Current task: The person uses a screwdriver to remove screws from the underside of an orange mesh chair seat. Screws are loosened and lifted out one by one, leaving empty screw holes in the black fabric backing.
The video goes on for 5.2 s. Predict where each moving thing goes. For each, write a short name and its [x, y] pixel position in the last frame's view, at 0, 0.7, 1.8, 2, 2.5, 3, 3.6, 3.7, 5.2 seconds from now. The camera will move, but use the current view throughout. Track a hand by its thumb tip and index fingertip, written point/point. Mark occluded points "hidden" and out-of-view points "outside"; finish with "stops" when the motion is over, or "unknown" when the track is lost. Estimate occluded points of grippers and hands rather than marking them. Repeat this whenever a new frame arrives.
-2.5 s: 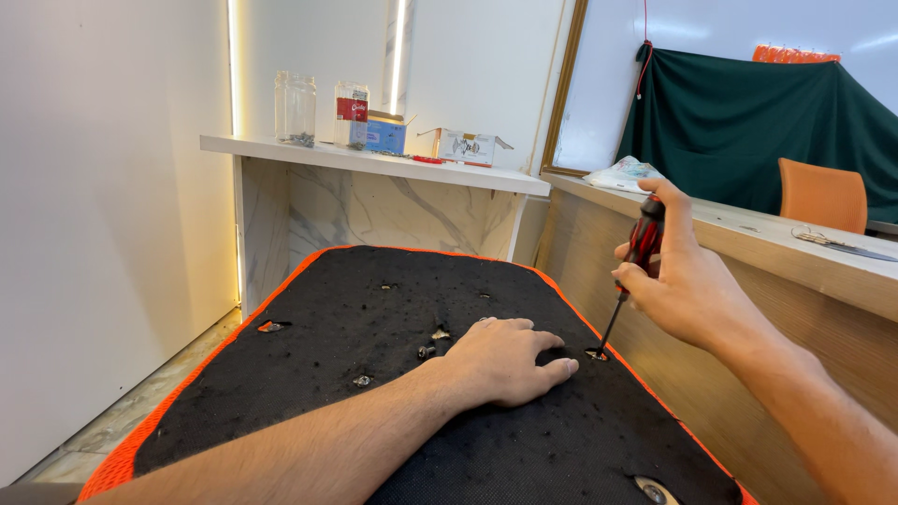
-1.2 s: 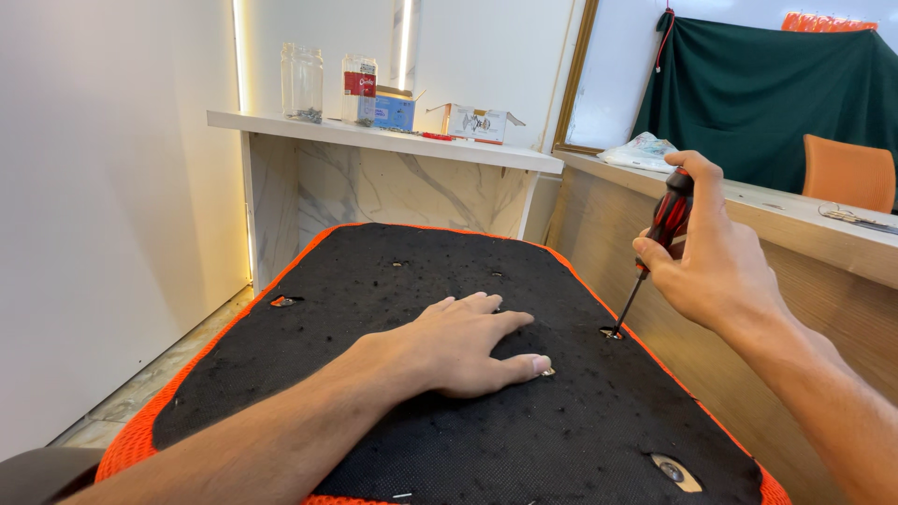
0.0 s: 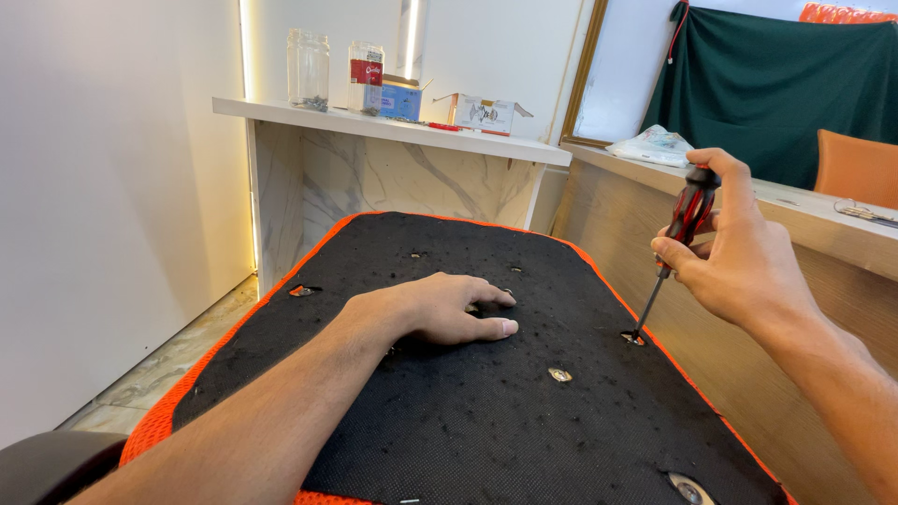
red and black screwdriver: [682, 234] [682, 230] [661, 232] [667, 232] [637, 231] [647, 231] [646, 229] [639, 228] [683, 268]
left hand: [510, 330]/[504, 302] [511, 322]/[503, 294] [512, 327]/[502, 297] [510, 328]/[500, 297] [507, 327]/[498, 299] [508, 328]/[499, 299] [510, 331]/[501, 301] [512, 332]/[504, 300] [541, 387]/[548, 370]
right hand: [657, 249]/[698, 160] [655, 238]/[691, 149] [638, 239]/[677, 158] [641, 233]/[673, 150] [620, 250]/[639, 165] [625, 244]/[657, 160] [628, 239]/[654, 153] [617, 243]/[646, 156] [695, 242]/[760, 192]

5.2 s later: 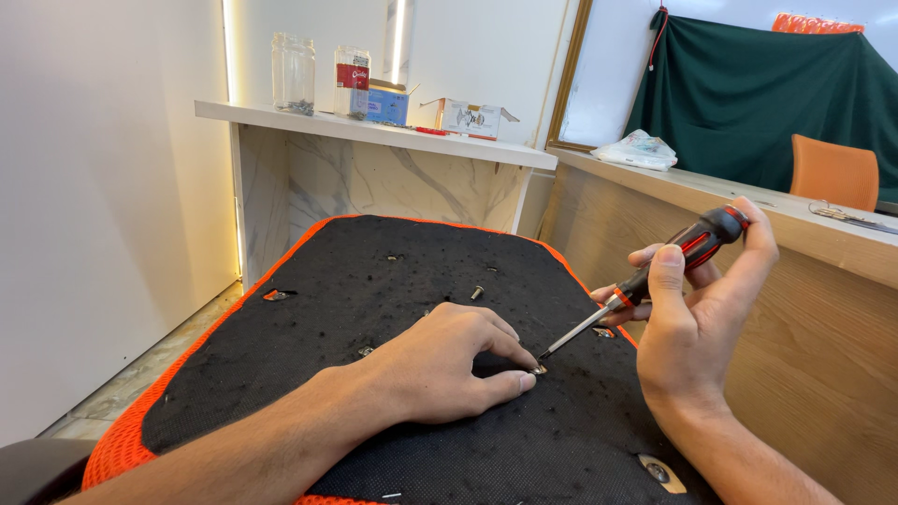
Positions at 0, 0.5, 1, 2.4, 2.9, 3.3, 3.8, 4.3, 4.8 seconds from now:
red and black screwdriver: [659, 272] [647, 271] [656, 270] [566, 233] [531, 234] [543, 234] [544, 232] [555, 233] [547, 233]
right hand: [670, 247]/[731, 200] [650, 249]/[714, 197] [659, 250]/[730, 196] [536, 241]/[562, 144] [513, 247]/[521, 153] [522, 249]/[540, 159] [514, 237]/[531, 143] [515, 232]/[529, 136] [515, 240]/[535, 146]

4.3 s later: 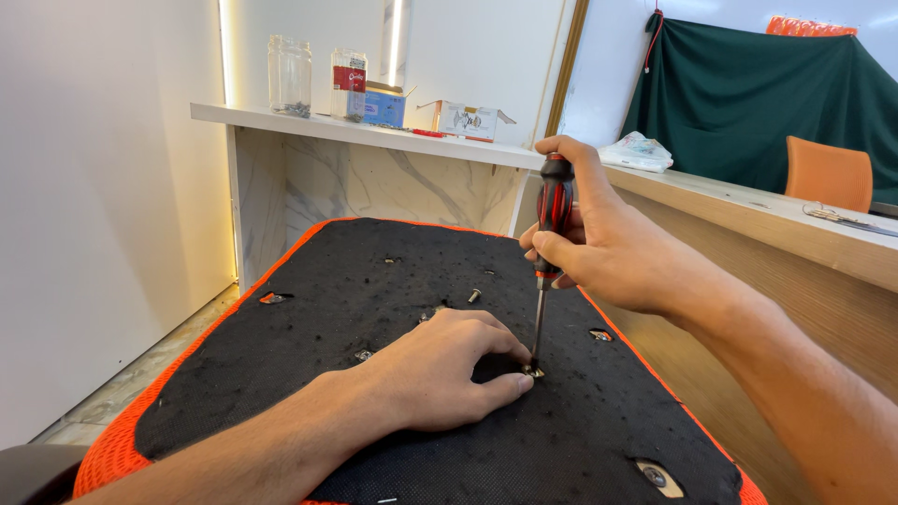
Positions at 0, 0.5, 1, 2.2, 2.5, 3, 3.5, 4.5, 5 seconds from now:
right hand: [510, 233]/[524, 138] [510, 242]/[530, 148] [521, 254]/[534, 161] [524, 254]/[545, 154] [514, 236]/[529, 144] [524, 229]/[548, 136] [540, 253]/[559, 163] [513, 242]/[530, 137] [518, 243]/[536, 148]

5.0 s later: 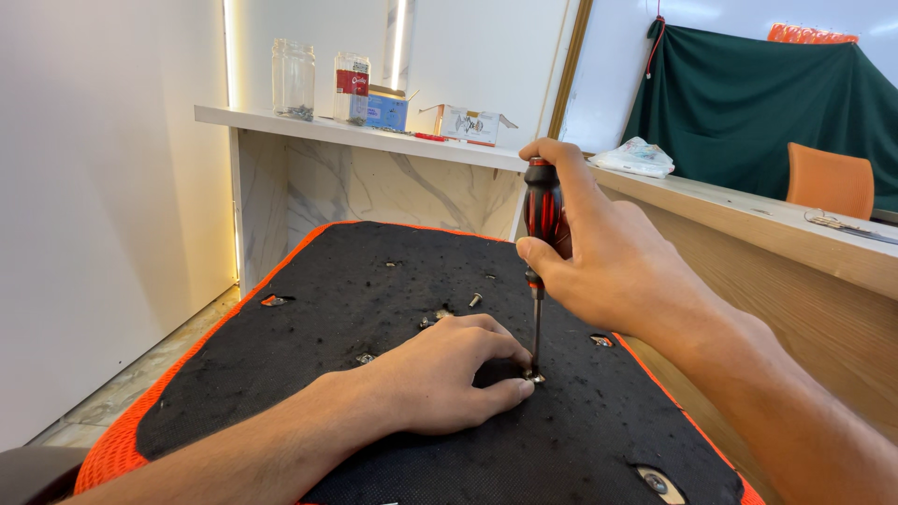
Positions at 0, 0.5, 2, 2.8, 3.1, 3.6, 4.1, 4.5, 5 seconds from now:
red and black screwdriver: [539, 236] [552, 237] [544, 234] [522, 239] [533, 240] [558, 236] [550, 236] stops
right hand: [520, 248]/[539, 154] [537, 251]/[562, 167] [522, 246]/[541, 149] [502, 246]/[512, 145] [501, 258]/[526, 152] [525, 244]/[543, 154] [523, 239]/[533, 142] [515, 256]/[530, 138] [528, 250]/[556, 160]

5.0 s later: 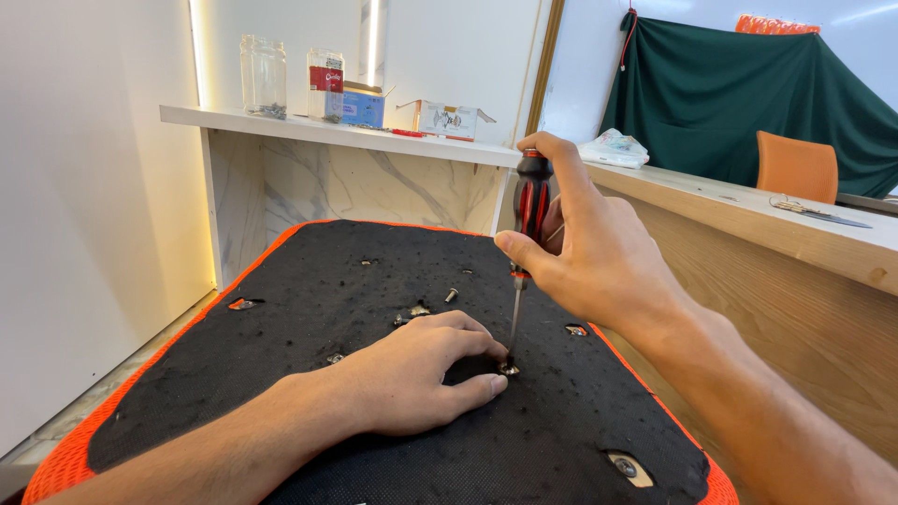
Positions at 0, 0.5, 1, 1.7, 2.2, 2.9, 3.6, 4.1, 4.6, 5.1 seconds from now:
red and black screwdriver: [526, 229] [522, 227] [499, 233] [524, 226] [526, 225] [526, 223] [502, 218] [527, 223] [507, 220] [511, 220]
small dark screw: [509, 362] [510, 363] [506, 364] [508, 362] [510, 362] [513, 359] [489, 358] [502, 360] stops
left hand: [498, 389]/[499, 361] [501, 389]/[498, 360] [499, 390]/[494, 362] [500, 389]/[497, 360] [503, 393]/[498, 358] [318, 300]/[252, 311] [283, 285]/[250, 313] [292, 285]/[242, 260] [478, 404]/[463, 349] [485, 408]/[501, 376]
right hand: [504, 245]/[530, 154] [504, 240]/[535, 144] [481, 252]/[487, 142] [507, 233]/[535, 143] [500, 234]/[532, 135] [511, 226]/[517, 132] [488, 222]/[503, 126] [505, 228]/[522, 138] [489, 232]/[496, 129] [492, 245]/[514, 144]

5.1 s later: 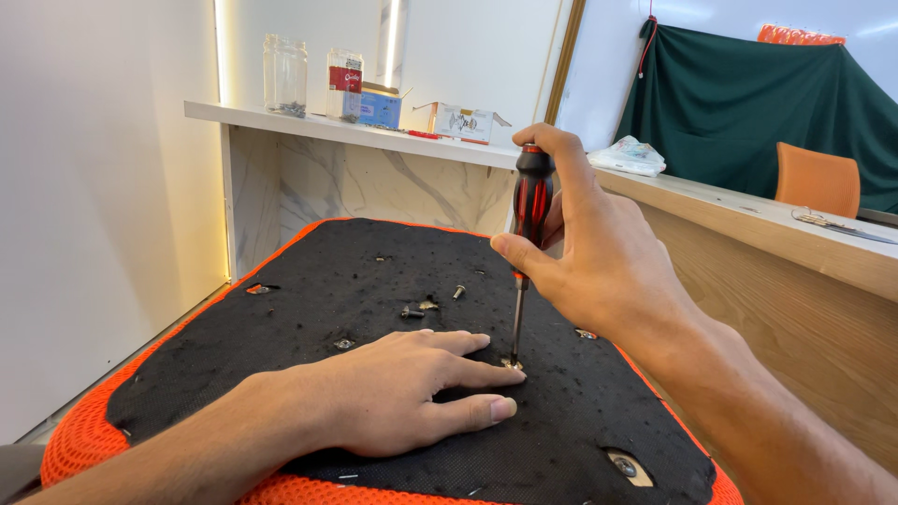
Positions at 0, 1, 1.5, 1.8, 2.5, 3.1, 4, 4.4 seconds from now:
left hand: [498, 412]/[513, 380] [503, 409]/[486, 355] [500, 402]/[470, 344] [495, 402]/[471, 345] [499, 404]/[474, 348] [493, 404]/[475, 350] stops
right hand: [508, 249]/[533, 149] [511, 235]/[539, 135] [505, 245]/[535, 145] [487, 243]/[502, 141] [490, 226]/[504, 141] [515, 241]/[552, 156] [517, 231]/[547, 140] [514, 240]/[547, 141]

